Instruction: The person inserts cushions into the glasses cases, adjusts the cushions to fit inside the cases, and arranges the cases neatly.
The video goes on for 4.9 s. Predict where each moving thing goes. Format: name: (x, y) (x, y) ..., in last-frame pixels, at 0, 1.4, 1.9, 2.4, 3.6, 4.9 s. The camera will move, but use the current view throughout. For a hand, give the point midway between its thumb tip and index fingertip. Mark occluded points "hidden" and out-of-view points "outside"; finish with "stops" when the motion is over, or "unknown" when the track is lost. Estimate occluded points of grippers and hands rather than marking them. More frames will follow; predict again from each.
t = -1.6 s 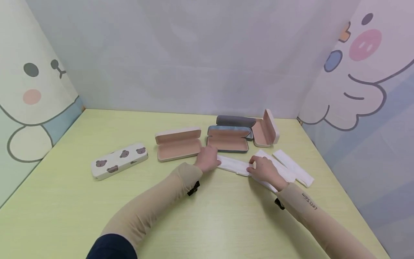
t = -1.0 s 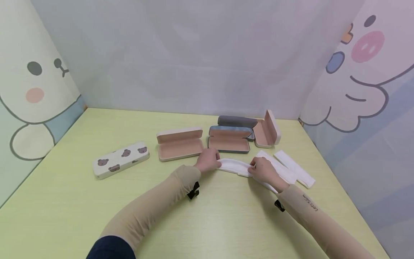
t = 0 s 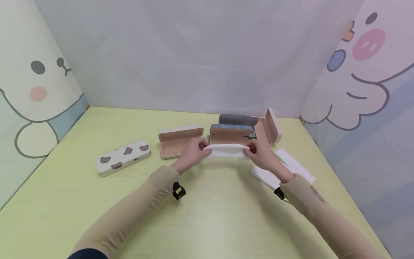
white folded cushion: (227, 150) (183, 144) (184, 146) (184, 147) stops
left hand: (211, 150) (165, 144) (165, 146) (165, 149) (163, 146) (159, 132)
right hand: (246, 151) (202, 139) (199, 140) (198, 143) (202, 139) (201, 127)

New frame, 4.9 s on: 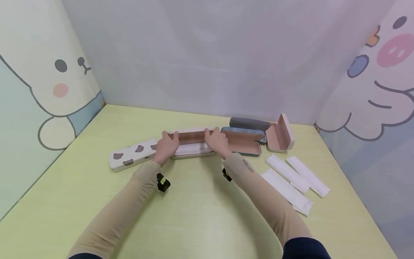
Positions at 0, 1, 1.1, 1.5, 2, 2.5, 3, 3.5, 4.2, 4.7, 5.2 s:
left hand: (169, 132) (171, 138) (172, 139) (171, 141) (169, 142) (170, 142) (171, 143) (171, 146) (171, 148) (172, 150) (172, 152)
right hand: (211, 129) (211, 131) (212, 132) (210, 138) (210, 143) (212, 137) (212, 139) (211, 142) (211, 145) (210, 148) (210, 151)

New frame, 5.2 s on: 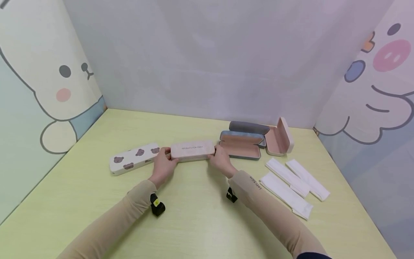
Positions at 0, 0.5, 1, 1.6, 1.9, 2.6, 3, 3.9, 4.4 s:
beige glasses case: (193, 150) (192, 155) (185, 160) (169, 167) (161, 169) (153, 171) (139, 172) stops
left hand: (173, 155) (171, 161) (160, 169) (143, 177) (134, 179) (121, 183) (119, 166) (204, 120) (214, 124)
right hand: (210, 154) (207, 158) (198, 164) (183, 167) (176, 170) (166, 173) (175, 164) (238, 118) (266, 124)

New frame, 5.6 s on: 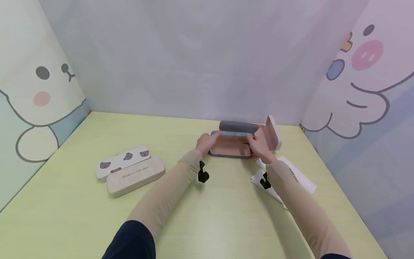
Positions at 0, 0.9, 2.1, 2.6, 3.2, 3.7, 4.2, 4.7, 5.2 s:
blue glasses case with pink lining: (231, 145) (218, 146) (202, 149) (200, 149) (200, 149) (199, 148) (194, 147) stops
left hand: (215, 134) (202, 136) (185, 139) (183, 139) (182, 138) (183, 136) (182, 116) (201, 108) (220, 111)
right hand: (251, 132) (239, 137) (221, 141) (219, 141) (219, 141) (220, 140) (233, 134) (261, 130) (290, 142)

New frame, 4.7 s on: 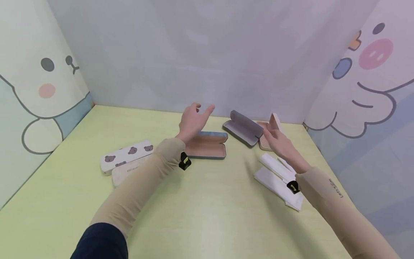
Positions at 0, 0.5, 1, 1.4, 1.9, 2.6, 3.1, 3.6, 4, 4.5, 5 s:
left hand: (206, 105) (226, 108) (247, 117) (256, 129) (260, 146) (267, 163) (263, 173) stops
right hand: (267, 128) (294, 140) (311, 152) (316, 161) (314, 176) (307, 191) (306, 195) (303, 199) stops

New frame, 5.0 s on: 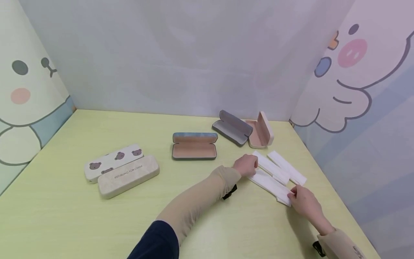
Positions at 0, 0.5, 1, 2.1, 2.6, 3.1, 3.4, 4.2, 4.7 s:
white folded cushion: (270, 185) (271, 186) (271, 178) (247, 153) (230, 145) (212, 141) (203, 142) (196, 149) (196, 151)
left hand: (256, 172) (257, 172) (257, 167) (230, 143) (212, 141) (194, 135) (186, 136) (178, 145) (177, 148)
right hand: (294, 196) (294, 196) (295, 189) (272, 155) (253, 144) (235, 139) (226, 139) (216, 145) (215, 146)

